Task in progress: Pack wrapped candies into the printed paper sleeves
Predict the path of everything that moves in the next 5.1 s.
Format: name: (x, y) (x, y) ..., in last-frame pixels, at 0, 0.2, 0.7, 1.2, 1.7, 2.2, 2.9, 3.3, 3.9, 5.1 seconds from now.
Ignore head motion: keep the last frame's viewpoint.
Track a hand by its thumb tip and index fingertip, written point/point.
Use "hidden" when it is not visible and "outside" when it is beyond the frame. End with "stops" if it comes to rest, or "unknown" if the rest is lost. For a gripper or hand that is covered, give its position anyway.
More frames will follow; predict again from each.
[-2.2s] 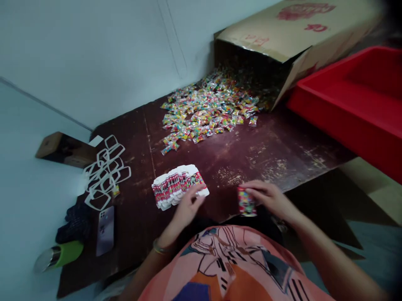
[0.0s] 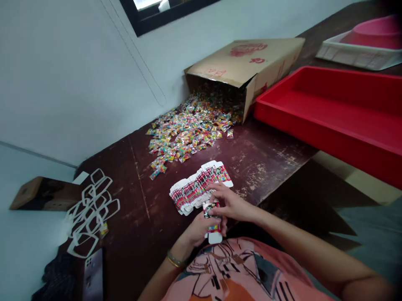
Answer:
colorful printed paper sleeve: (213, 222) (211, 220) (215, 228) (218, 234) (218, 236) (214, 236) (194, 219) (216, 210) (212, 220) (268, 210)
wrapped candy packet: (230, 133) (230, 133) (230, 133) (230, 133) (230, 133) (230, 133) (241, 167) (231, 213) hidden hidden
left hand: (222, 222)/(222, 221) (221, 220)/(219, 217) (212, 212)/(218, 219) (216, 220)/(228, 222) (217, 225)/(226, 215) (214, 235)/(214, 210) (196, 215)/(197, 209) (220, 216)/(218, 201) (205, 208)/(217, 210) (211, 207)/(216, 202)
right hand: (212, 211)/(212, 206) (215, 214)/(216, 213) (217, 218)/(214, 208) (220, 218)/(222, 218) (213, 213)/(220, 229) (216, 231)/(208, 231) (237, 179)/(235, 171) (237, 213)/(232, 206) (218, 210)/(213, 203) (246, 195)/(245, 198)

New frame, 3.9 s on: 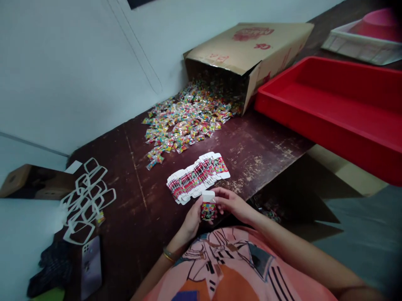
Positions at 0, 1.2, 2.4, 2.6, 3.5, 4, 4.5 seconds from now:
colorful printed paper sleeve: (208, 210) (262, 200) hidden hidden hidden hidden hidden
colorful printed paper sleeve: hidden hidden (210, 212) (209, 211) (216, 225) (209, 222) (183, 212)
left hand: (202, 198)/(213, 200) (207, 198)/(212, 193) (218, 215)/(216, 208) (211, 202)/(212, 208) (212, 218)/(223, 211) (209, 219)/(212, 208) (186, 210)/(189, 200)
right hand: (214, 200)/(210, 193) (242, 186)/(241, 189) (212, 211)/(219, 211) (211, 202)/(208, 195) (210, 211)/(212, 219) (212, 177)/(206, 176) (223, 151)/(221, 143)

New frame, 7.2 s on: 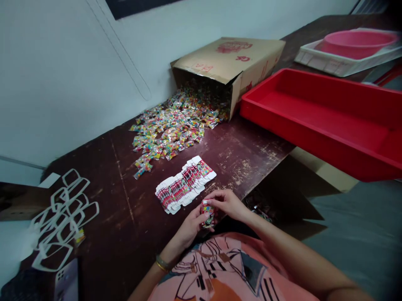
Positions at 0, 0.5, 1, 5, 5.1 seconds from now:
wrapped candy packet: hidden hidden hidden (205, 144) (214, 157)
right hand: (207, 203)/(204, 203) (211, 205)/(206, 203) (228, 183)/(227, 186) (210, 148)/(205, 143) (215, 159)/(211, 157)

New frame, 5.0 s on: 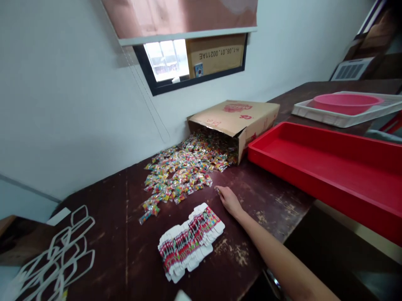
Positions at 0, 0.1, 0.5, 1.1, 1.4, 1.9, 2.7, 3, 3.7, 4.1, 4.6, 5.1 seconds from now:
colorful printed paper sleeve: hidden outside (215, 283) (208, 292) (211, 298) (208, 295) (245, 291) hidden hidden hidden hidden hidden
colorful printed paper sleeve: hidden hidden hidden hidden hidden hidden hidden hidden (205, 245) (207, 242) (206, 298) outside
wrapped candy packet: (217, 189) (226, 205) (217, 248) hidden hidden hidden hidden hidden hidden hidden hidden hidden
right hand: (222, 193)/(217, 188) (228, 208)/(223, 204) (214, 256)/(218, 253) (212, 292)/(209, 294) (213, 277)/(209, 270) (208, 278)/(202, 276) (239, 268)/(235, 269) (212, 223)/(212, 208) (212, 257)/(211, 227) (218, 249)/(215, 223) (207, 286)/(207, 281) (217, 288)/(214, 278)

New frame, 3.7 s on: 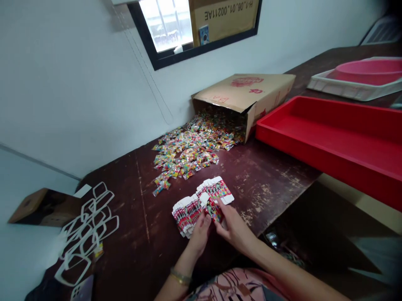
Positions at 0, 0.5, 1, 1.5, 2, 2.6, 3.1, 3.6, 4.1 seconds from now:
colorful printed paper sleeve: (212, 210) (214, 207) (215, 246) (223, 250) (234, 263) (229, 259) (222, 250) (215, 238) (208, 227)
wrapped candy packet: hidden hidden hidden hidden hidden hidden hidden (222, 160) (226, 169)
left hand: (210, 216)/(212, 207) (206, 209)/(199, 198) (226, 244)/(223, 235) unknown
right hand: (219, 219)/(218, 195) (224, 211)/(222, 192) (216, 237)/(215, 234) (224, 240)/(221, 233) (229, 255)/(230, 257) (228, 249)/(223, 252) (225, 225)/(219, 229) (227, 167)/(223, 164) (231, 178)/(226, 172)

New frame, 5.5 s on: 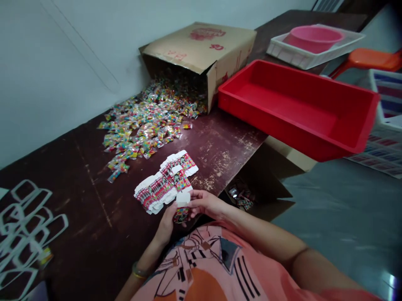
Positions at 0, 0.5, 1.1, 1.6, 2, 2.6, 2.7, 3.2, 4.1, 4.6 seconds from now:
colorful printed paper sleeve: (182, 213) (178, 213) (184, 217) (227, 194) hidden hidden hidden hidden hidden hidden
colorful printed paper sleeve: (182, 180) (182, 180) (182, 180) (182, 180) (178, 180) (173, 220) (172, 219) (184, 225) (181, 235) (178, 234)
left hand: (177, 203)/(187, 201) (181, 208)/(187, 206) (186, 216)/(192, 211) (176, 204)/(182, 199) (169, 205)/(170, 199) (185, 221)/(183, 210) (188, 225)/(186, 214) (179, 214)/(191, 212) (183, 226)/(192, 219) (180, 236)/(184, 216)
right hand: (188, 206)/(185, 199) (181, 209)/(173, 211) (187, 209)/(182, 206) (214, 185)/(212, 184) (183, 190)/(180, 184) (173, 217)/(172, 212) (174, 223)/(179, 218) (185, 218)/(182, 206) (180, 225)/(183, 229) (182, 230)/(171, 230)

